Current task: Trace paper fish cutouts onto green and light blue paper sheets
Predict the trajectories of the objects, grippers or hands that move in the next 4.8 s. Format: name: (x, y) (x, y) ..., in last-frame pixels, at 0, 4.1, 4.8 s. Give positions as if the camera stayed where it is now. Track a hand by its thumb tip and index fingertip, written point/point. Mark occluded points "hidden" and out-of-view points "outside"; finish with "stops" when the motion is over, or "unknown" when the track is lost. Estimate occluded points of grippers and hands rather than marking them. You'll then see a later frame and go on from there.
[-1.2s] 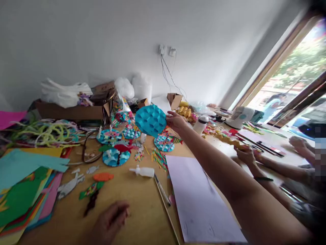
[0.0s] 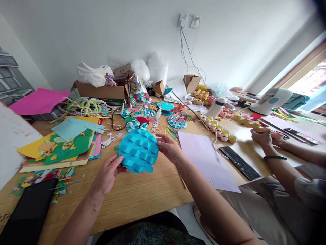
blue woven paper disc: (138, 151) (131, 163) (135, 159)
left hand: (126, 157)/(128, 159) (117, 170)/(117, 160) (119, 167)/(114, 149)

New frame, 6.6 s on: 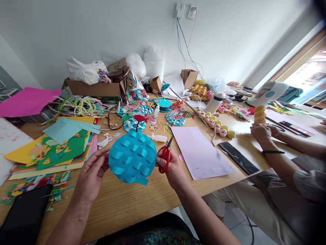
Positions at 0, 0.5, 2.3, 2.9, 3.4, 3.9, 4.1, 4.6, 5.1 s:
blue woven paper disc: (132, 158) (137, 152) (125, 171) (124, 151) (112, 147) (116, 148) (117, 149) (119, 151) (116, 153)
red-handled scissors: (166, 154) (168, 156) (164, 148) (164, 144) (158, 148) (149, 152) (149, 152) (149, 154) (147, 156)
left hand: (106, 156)/(108, 150) (116, 163)/(123, 158) (117, 175)/(111, 177) (122, 169)/(119, 167) (117, 167)/(109, 166) (121, 167)/(115, 167) (122, 167)/(116, 166) (123, 170)/(117, 168) (121, 172)/(114, 170)
right hand: (155, 159)/(159, 157) (159, 158)/(161, 157) (151, 154)/(154, 147) (153, 148)/(158, 144) (149, 148)/(152, 148) (145, 152)/(148, 152) (144, 152)/(147, 151) (144, 155)/(149, 155) (143, 157)/(149, 159)

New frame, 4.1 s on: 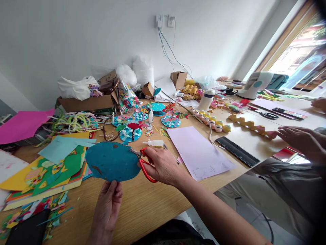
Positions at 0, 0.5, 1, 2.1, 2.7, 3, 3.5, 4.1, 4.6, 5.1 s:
blue woven paper disc: (113, 161) (115, 163) (112, 166) (100, 160) (103, 162) (104, 162) (101, 162) (122, 162) (121, 162) (126, 164)
red-handled scissors: (143, 160) (144, 162) (142, 165) (133, 172) (132, 173) (132, 173) (139, 168) (163, 152) (155, 157) (157, 150)
left hand: (119, 180)/(114, 180) (120, 182)/(114, 181) (118, 185)/(111, 183) (118, 181)/(117, 177) (122, 182)/(122, 177) (122, 182)/(122, 177) (119, 179)/(114, 182) (105, 177)/(102, 178) (103, 175)/(100, 174) (109, 175)/(107, 174)
right hand: (138, 161)/(142, 159) (139, 164)/(144, 164) (138, 167)/(145, 167) (129, 174)/(133, 173) (127, 172)/(131, 173) (128, 173)/(134, 174) (134, 167)/(141, 173) (150, 157)/(152, 151) (149, 159)/(154, 159) (149, 155)/(149, 152)

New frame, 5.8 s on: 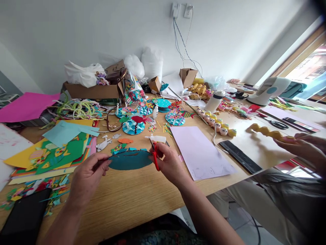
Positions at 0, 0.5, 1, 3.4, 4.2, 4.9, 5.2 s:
blue woven paper disc: (130, 159) (137, 149) (144, 149) hidden (121, 164) stops
red-handled scissors: (154, 153) (169, 149) (168, 149) (151, 160) (151, 164) stops
right hand: (152, 156)/(151, 156) (158, 154)/(162, 151) (157, 155)/(160, 151) (150, 163)/(152, 155) (150, 167)/(151, 162) (151, 169)/(157, 170) (151, 168)/(157, 170)

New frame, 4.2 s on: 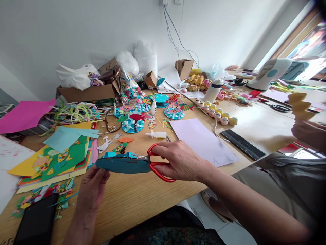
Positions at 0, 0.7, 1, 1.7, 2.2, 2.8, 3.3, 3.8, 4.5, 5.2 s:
blue woven paper disc: (123, 164) (125, 166) (125, 165) (126, 164) (128, 165) (129, 166) (129, 168) (128, 169) stops
right hand: (151, 165)/(152, 159) (152, 166)/(159, 167) (152, 165)/(158, 167) (151, 161)/(150, 155) (150, 161)/(151, 153) (151, 163)/(152, 158) (151, 164)/(158, 162) (152, 167)/(152, 162) (150, 170)/(155, 166) (151, 170)/(155, 167)

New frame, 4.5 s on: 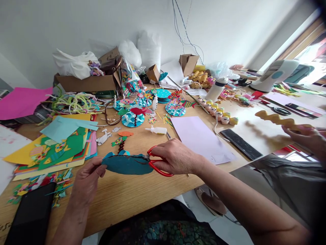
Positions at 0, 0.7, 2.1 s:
blue woven paper disc: (128, 163) (128, 164) (118, 150)
red-handled scissors: (152, 160) (151, 161) (169, 161)
left hand: (107, 166)/(104, 161) (108, 165)/(107, 163) (100, 158)/(101, 155)
right hand: (150, 164)/(155, 161) (151, 164)/(154, 162) (165, 161)/(171, 166)

